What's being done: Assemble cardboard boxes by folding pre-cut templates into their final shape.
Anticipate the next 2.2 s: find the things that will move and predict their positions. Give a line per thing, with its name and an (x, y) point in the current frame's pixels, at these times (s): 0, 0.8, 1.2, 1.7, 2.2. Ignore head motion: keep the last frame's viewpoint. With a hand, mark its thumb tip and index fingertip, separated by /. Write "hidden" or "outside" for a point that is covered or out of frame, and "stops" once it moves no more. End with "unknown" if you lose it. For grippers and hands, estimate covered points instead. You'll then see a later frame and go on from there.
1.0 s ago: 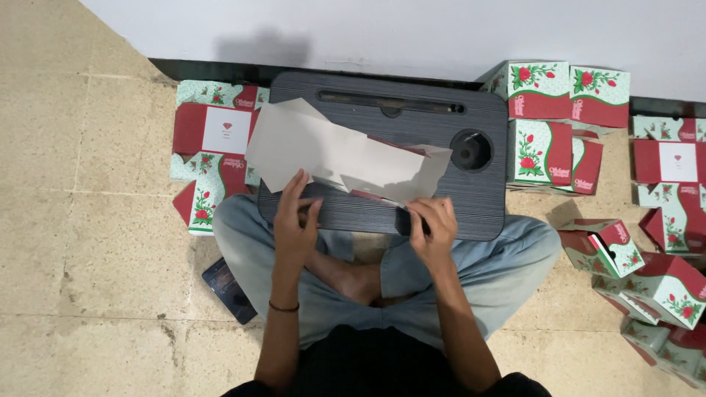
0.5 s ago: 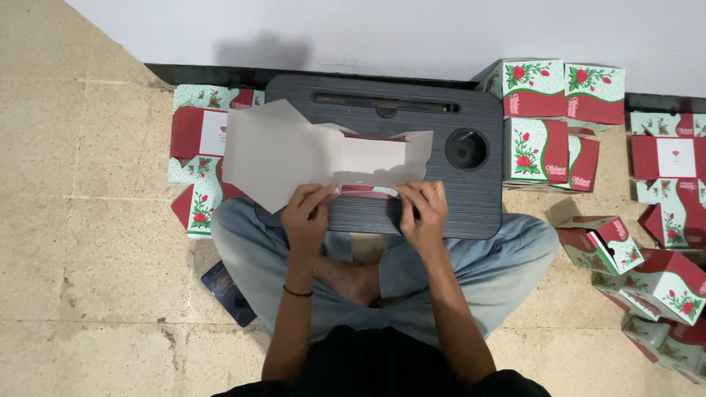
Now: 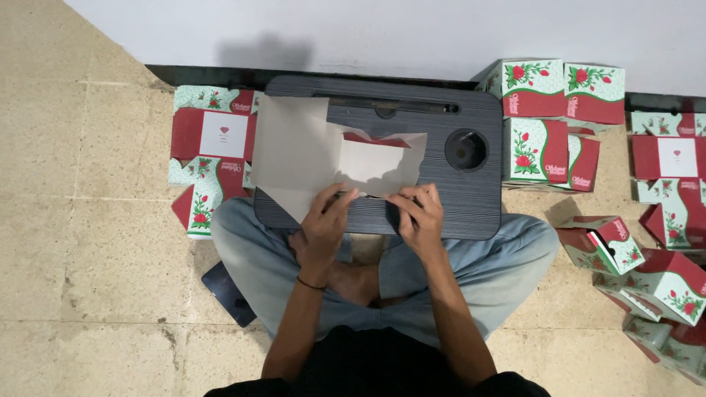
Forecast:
red and white cardboard box template: (333, 161) (386, 159) (410, 163) (408, 170) (419, 171)
left hand: (345, 188)/(351, 191) (356, 198)/(348, 181) (369, 203)/(366, 179) (382, 212)/(382, 205) (382, 217)/(384, 213)
right hand: (403, 196)/(387, 198) (408, 244)/(401, 237) (412, 220)/(403, 198) (425, 211)/(420, 213) (412, 208)/(404, 208)

